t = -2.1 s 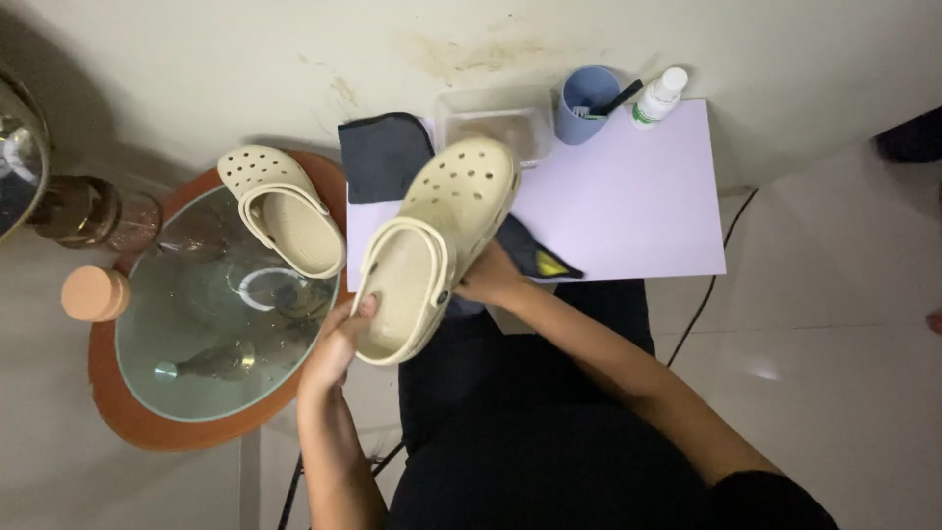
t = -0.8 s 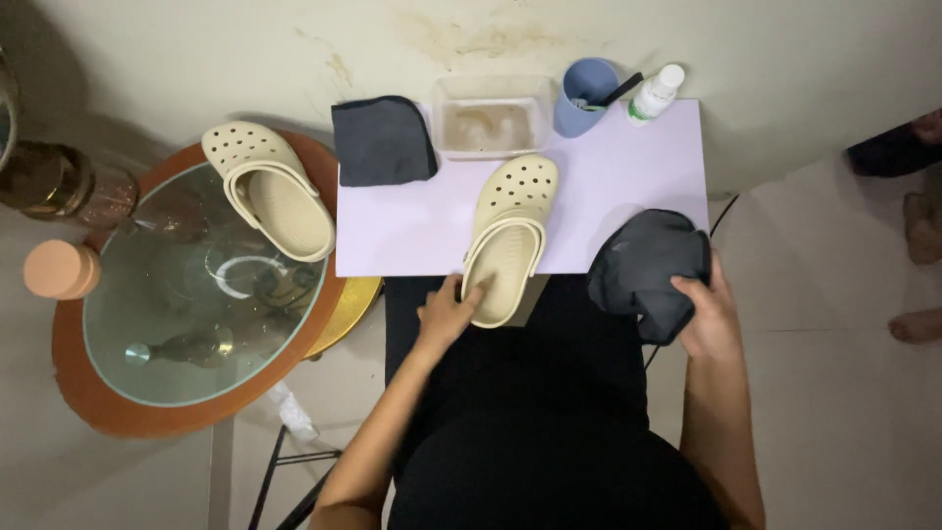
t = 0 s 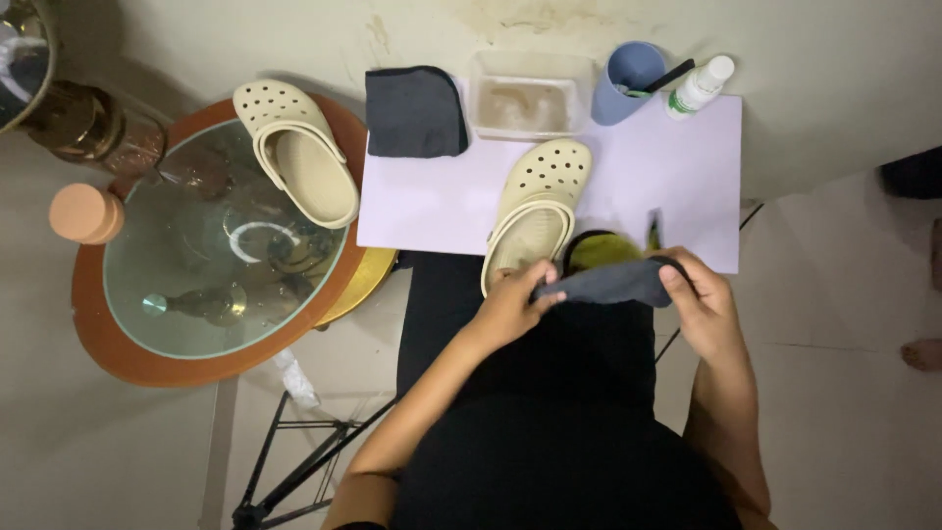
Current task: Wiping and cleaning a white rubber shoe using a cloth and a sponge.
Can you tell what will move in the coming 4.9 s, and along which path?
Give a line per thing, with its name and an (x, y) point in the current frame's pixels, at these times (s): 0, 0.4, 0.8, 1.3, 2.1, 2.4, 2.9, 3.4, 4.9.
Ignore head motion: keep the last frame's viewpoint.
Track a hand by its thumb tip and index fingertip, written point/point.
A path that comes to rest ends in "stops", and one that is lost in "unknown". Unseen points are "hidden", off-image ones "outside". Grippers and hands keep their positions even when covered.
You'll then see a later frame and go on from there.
grey and yellow cloth: (611, 274) (597, 266) (548, 207) (550, 208) (565, 199) (592, 225) (643, 218) (594, 228) (606, 269)
left hand: (564, 302)/(553, 283) (523, 252)/(510, 230) (535, 232)/(522, 179) (516, 215)/(528, 193) (559, 266)/(549, 186) (576, 268)/(581, 212) (599, 286)/(603, 227) (645, 329)/(656, 260) (634, 281)/(633, 252)
right hand: (663, 264)/(647, 259) (691, 211)/(679, 229) (547, 232)/(558, 173) (557, 213)/(558, 191) (582, 222)/(580, 176) (582, 209)/(610, 172) (668, 174)/(640, 179) (662, 190)/(641, 190) (620, 284)/(593, 215)

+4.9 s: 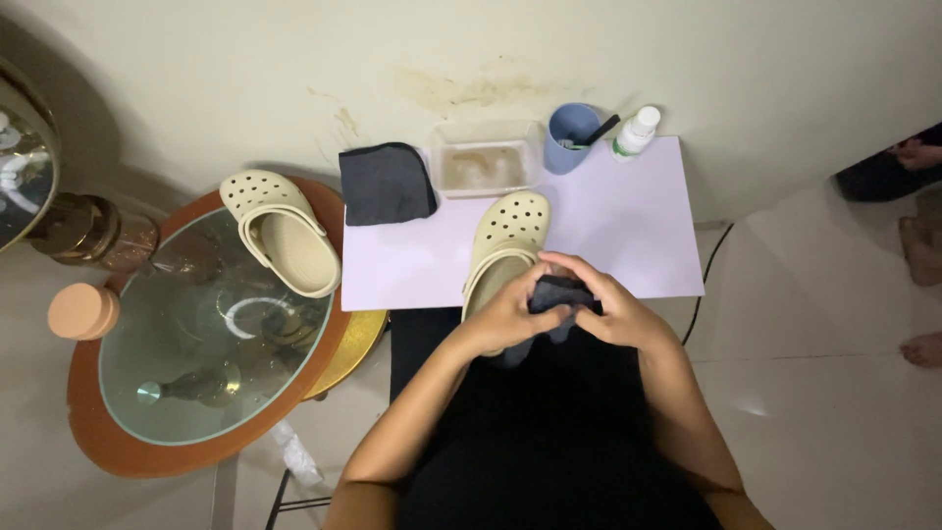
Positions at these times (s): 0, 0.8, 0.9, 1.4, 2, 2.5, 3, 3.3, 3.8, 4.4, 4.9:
grey and yellow cloth: (556, 303) (505, 257) (508, 268) (507, 275) (504, 292) (503, 265) (503, 263) (504, 269) (503, 279) (578, 235) (547, 227)
left hand: (580, 311)/(574, 285) (442, 214)/(415, 211) (446, 272)/(428, 257) (461, 246)/(447, 244) (412, 265)/(408, 259) (497, 282)/(495, 226) (489, 258)/(496, 245) (495, 269)/(499, 252) (493, 313)/(429, 271) (482, 288)/(491, 266) (450, 320)/(477, 327)
right hand: (574, 315)/(538, 256) (601, 219)/(597, 213) (599, 244)/(593, 233) (555, 253)/(548, 217) (585, 275)/(592, 268) (521, 286)/(534, 224) (514, 257)/(512, 241) (521, 263)/(516, 240) (527, 274)/(519, 245) (599, 220)/(603, 209) (548, 248)/(545, 233)

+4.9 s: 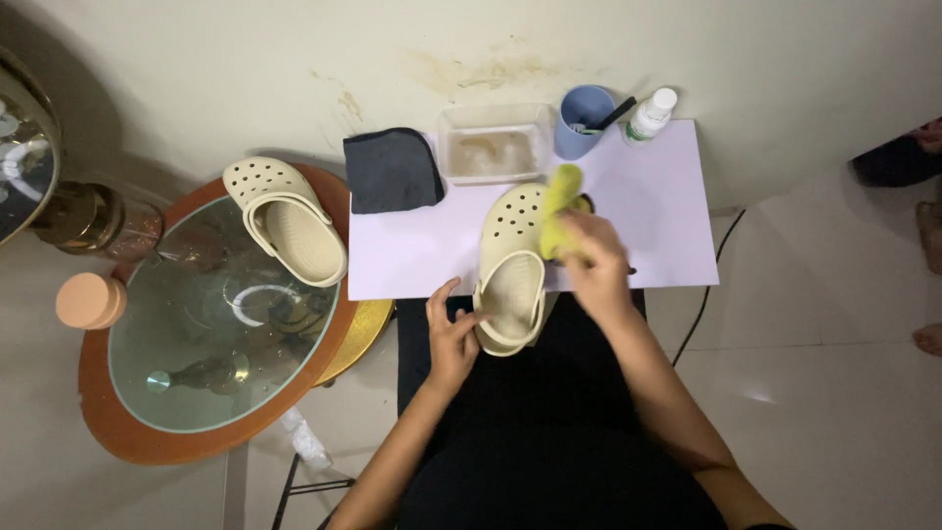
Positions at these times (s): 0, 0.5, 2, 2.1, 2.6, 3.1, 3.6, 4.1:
grey and yellow cloth: (564, 218) (519, 252) (612, 263) (607, 232) (498, 250) (575, 231) (567, 219) (563, 242)
left hand: (462, 314)/(490, 321) (499, 313)/(467, 274) (492, 310)/(464, 261) (491, 304)/(457, 269) (477, 306)/(475, 287) (476, 301)/(456, 283) (501, 267)/(520, 224) (496, 270)/(518, 227)
right hand: (564, 239)/(561, 224) (494, 295)/(479, 282) (641, 235)/(641, 234) (602, 227)/(612, 216) (475, 249)/(480, 245) (605, 232)/(604, 214) (551, 222)/(547, 202) (565, 234)/(563, 222)

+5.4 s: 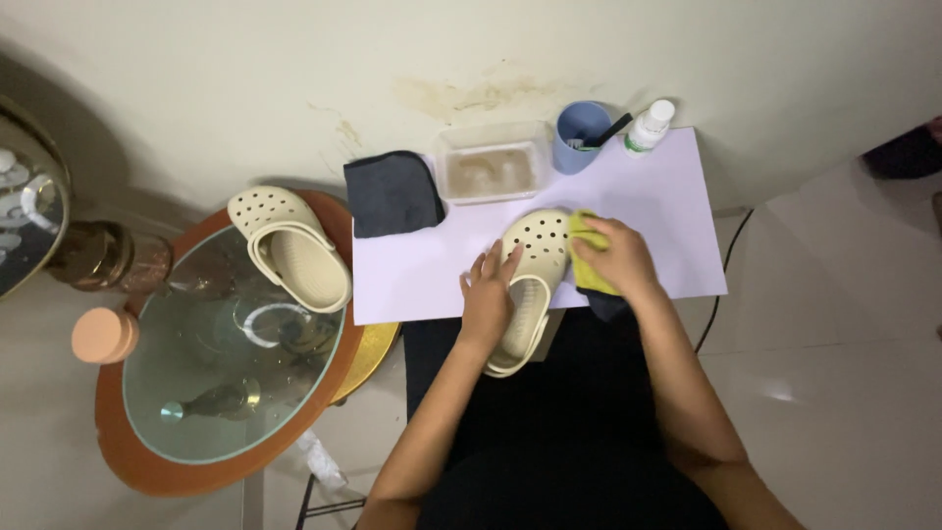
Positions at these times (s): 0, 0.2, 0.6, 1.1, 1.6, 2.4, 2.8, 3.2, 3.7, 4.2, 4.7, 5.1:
cream rubber clog: (527, 289) (525, 287) (524, 289) (522, 294) (521, 289) (532, 279) (531, 284) (530, 266) (530, 271) (526, 275) (514, 291) (514, 291)
grey and yellow cloth: (593, 262) (572, 240) (568, 242) (565, 232) (562, 240) (600, 303) (608, 297) (521, 334) (531, 300) (526, 301) (522, 311) (607, 309)
left hand: (499, 291)/(519, 247) (501, 291)/(519, 246) (501, 293)/(521, 251) (498, 292)/(521, 262) (496, 292)/(525, 258) (509, 284)/(522, 245) (520, 311)/(514, 280) (496, 333)/(495, 322) (525, 305)/(494, 273) (523, 296)/(500, 286) (469, 332)/(468, 326) (449, 334)/(437, 314)
right hand: (575, 244)/(583, 221) (556, 249)/(540, 227) (563, 245)/(542, 225) (519, 262)/(508, 255) (559, 220)/(544, 204) (628, 273)/(619, 260) (643, 273)/(639, 249) (576, 324)/(561, 293) (535, 322)/(575, 297) (542, 303)/(568, 302) (558, 289)/(557, 300) (682, 273)/(656, 257)

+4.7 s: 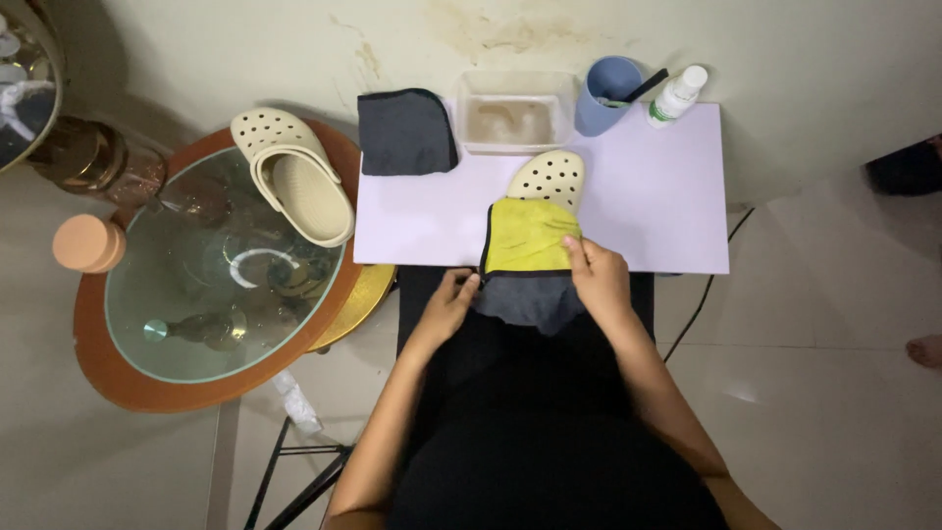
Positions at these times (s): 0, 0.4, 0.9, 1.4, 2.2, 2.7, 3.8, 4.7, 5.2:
cream rubber clog: (542, 213) (542, 213) (539, 235) (544, 236) (534, 235) (538, 235) (541, 233) (543, 234) (544, 225)
grey and yellow cloth: (530, 262) (623, 256) (662, 260) (633, 272) (562, 217) (561, 253) (559, 244) (628, 282) (582, 289)
left hand: (475, 277)/(472, 273) (456, 274)/(445, 254) (522, 318)/(520, 302) (533, 212)/(527, 190) (511, 252)/(500, 221) (520, 258)/(493, 219) (512, 268)/(460, 231) (518, 270)/(484, 224) (545, 309)/(531, 255)
right hand: (569, 242)/(566, 255) (709, 220)/(679, 211) (686, 262)/(703, 243) (604, 275)/(624, 275) (549, 238)/(533, 210) (572, 251)/(588, 221) (569, 257)/(570, 224) (653, 276)/(676, 259) (611, 299)/(617, 273)

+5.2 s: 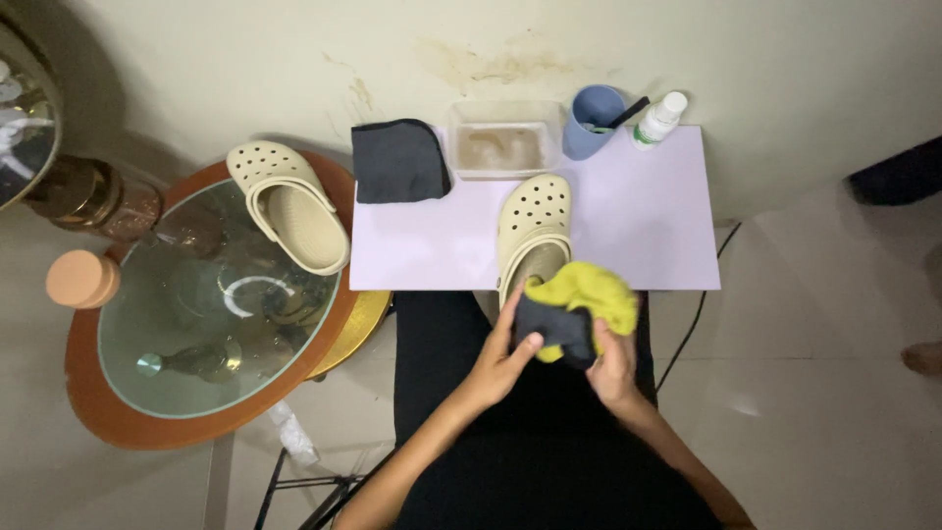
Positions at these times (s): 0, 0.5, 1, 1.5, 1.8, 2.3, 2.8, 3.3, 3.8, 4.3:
grey and yellow cloth: (574, 311) (548, 317) (560, 300) (535, 274) (518, 290) (523, 296) (525, 286) (530, 269) (525, 285) (520, 300)
left hand: (538, 332)/(523, 279) (544, 322)/(546, 318) (524, 327)/(494, 250) (553, 341)/(498, 280) (553, 338)/(487, 285) (558, 339)/(487, 282) (554, 335)/(485, 282) (552, 336)/(484, 284) (550, 335)/(486, 286) (539, 324)/(489, 294)
right hand: (602, 319)/(608, 293) (572, 331)/(554, 311) (559, 329)/(581, 273) (531, 304)/(531, 273) (519, 288)/(517, 264) (534, 330)/(525, 300) (532, 310)/(528, 294) (521, 269)/(519, 266) (521, 292)/(517, 276) (528, 311)/(528, 306)

